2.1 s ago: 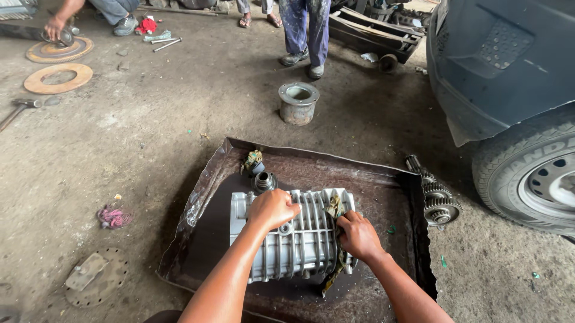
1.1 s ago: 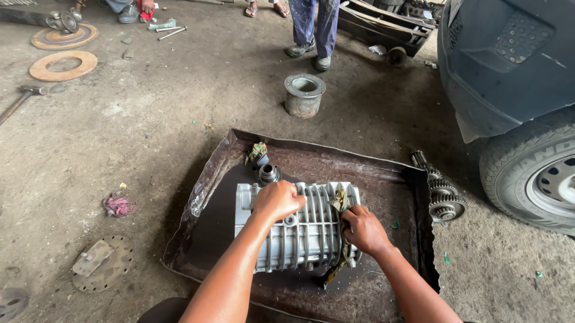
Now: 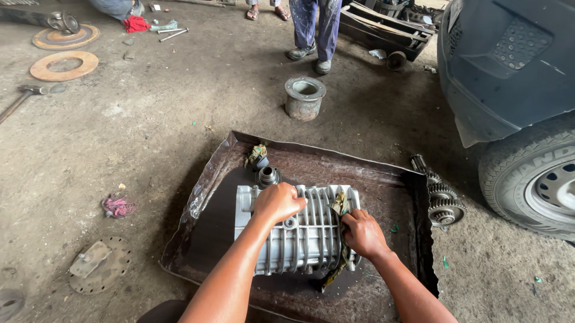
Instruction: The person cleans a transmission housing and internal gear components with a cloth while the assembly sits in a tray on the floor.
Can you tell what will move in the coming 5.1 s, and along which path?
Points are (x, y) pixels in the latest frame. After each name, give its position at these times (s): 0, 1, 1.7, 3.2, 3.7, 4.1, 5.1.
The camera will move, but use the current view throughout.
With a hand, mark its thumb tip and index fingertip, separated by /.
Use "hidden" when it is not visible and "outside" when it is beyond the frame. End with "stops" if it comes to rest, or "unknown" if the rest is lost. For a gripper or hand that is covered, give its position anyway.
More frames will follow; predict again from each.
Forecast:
long olive-green rag: (343, 235) (342, 236) (344, 238) (351, 233) (380, 237) (368, 258) (350, 281)
left hand: (304, 202)/(294, 205) (303, 202)/(294, 205) (301, 203)/(291, 209) (305, 203)/(294, 208) (304, 203)/(293, 207) (302, 201)/(290, 207) (299, 191)/(290, 201)
right hand: (350, 232)/(345, 221) (348, 232)/(345, 221) (352, 231)/(345, 220) (365, 231)/(358, 215) (401, 213)/(397, 216) (386, 222)/(391, 221) (358, 274)/(361, 262)

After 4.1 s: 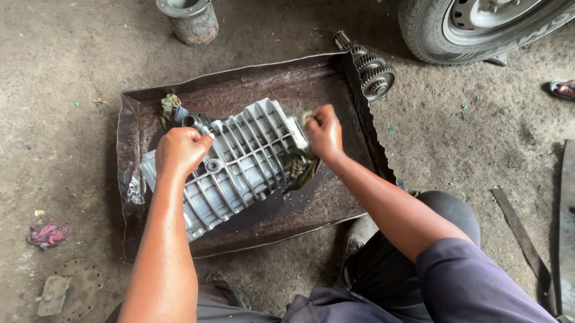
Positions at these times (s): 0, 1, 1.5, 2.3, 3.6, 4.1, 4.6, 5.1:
long olive-green rag: (305, 161) (297, 188) (297, 187) (296, 175) (299, 195) (299, 195) (301, 194) (296, 196)
left hand: (212, 137)/(203, 149) (202, 127)/(198, 143) (201, 129)/(199, 144) (201, 131)/(199, 144) (199, 131)/(195, 143) (199, 128)/(196, 140) (197, 128)/(196, 138) (197, 121)/(192, 130)
right hand: (310, 118)/(314, 115) (302, 178)/(300, 167) (298, 166)/(299, 159) (298, 166)/(299, 164) (297, 168)/(302, 169) (296, 161)/(301, 163) stops

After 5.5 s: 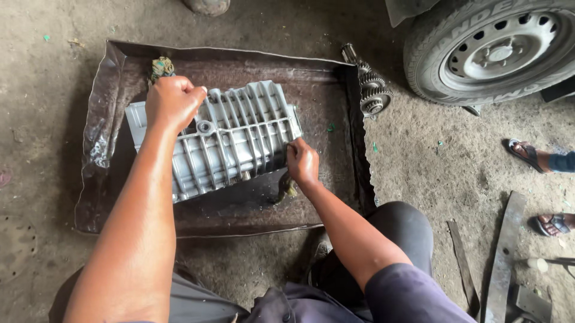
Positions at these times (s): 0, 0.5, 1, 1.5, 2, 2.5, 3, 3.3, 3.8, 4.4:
long olive-green rag: (286, 183) (288, 187) (286, 182) (285, 187) (284, 185) (284, 190) (281, 180) (289, 170) (286, 189) (281, 189)
right hand: (291, 148)/(293, 149) (289, 152)/(291, 153) (292, 147)/(294, 148) (291, 153)/(293, 154) (290, 157)/(293, 156) (291, 160)/(293, 159) (290, 150)/(292, 150) (291, 153)/(294, 154) (288, 150)/(293, 151) (289, 155)/(292, 155)

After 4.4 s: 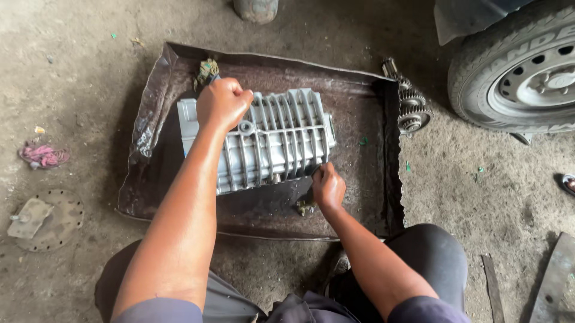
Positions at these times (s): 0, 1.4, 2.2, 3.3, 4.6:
long olive-green rag: (306, 202) (312, 195) (310, 197) (296, 190) (300, 181)
right hand: (319, 170)/(322, 170) (320, 167)/(320, 164) (321, 167)/(322, 164) (307, 167)/(312, 170) (313, 147)/(313, 144)

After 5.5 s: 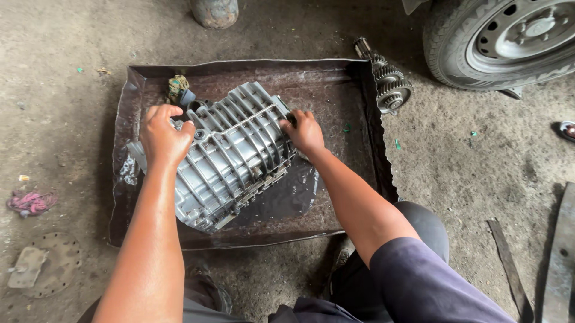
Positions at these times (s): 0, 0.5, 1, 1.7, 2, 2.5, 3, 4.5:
long olive-green rag: (295, 144) (294, 158) (296, 157) (290, 152) (286, 153) (286, 159) (287, 166) (271, 177)
left hand: (187, 123)/(179, 113) (186, 127)/(176, 114) (166, 126)/(132, 109) (152, 148)/(139, 165) (153, 153)/(141, 167) (155, 154)/(145, 168) (151, 152)/(137, 162) (148, 147)/(135, 163)
right hand: (284, 123)/(294, 115) (282, 119)/(297, 120) (282, 117)/(295, 116) (283, 128)/(291, 124) (276, 137)/(291, 128) (281, 137)/(293, 128) (281, 142)/(293, 136) (270, 149)/(266, 130)

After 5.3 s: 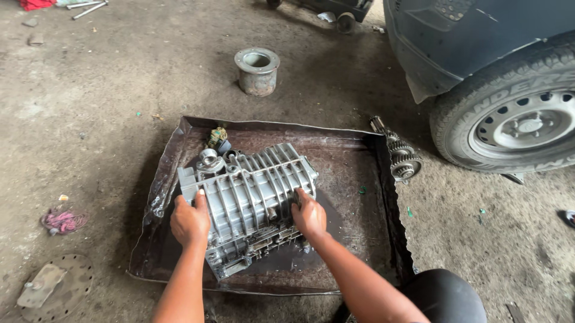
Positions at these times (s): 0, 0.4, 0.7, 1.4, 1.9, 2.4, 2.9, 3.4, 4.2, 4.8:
long olive-green rag: (297, 215) (293, 232) (300, 231) (296, 227) (291, 233) (295, 232) (305, 260) (310, 258) (322, 243) (317, 246)
left hand: (202, 193)/(190, 205) (200, 193)/(188, 205) (201, 193)/(188, 206) (200, 194)/(188, 204) (200, 195)/(187, 205) (200, 195)/(187, 205) (196, 198)/(184, 207) (193, 202)/(182, 210) (197, 193)/(183, 203) (203, 188)/(190, 198)
right hand: (296, 205)/(299, 189) (304, 198)/(299, 187) (297, 200)/(298, 188) (301, 209)/(298, 191) (299, 209)/(295, 191) (306, 217)/(301, 201) (318, 254)/(313, 243) (312, 263)/(318, 265) (320, 214)/(325, 216) (312, 193)/(311, 188)

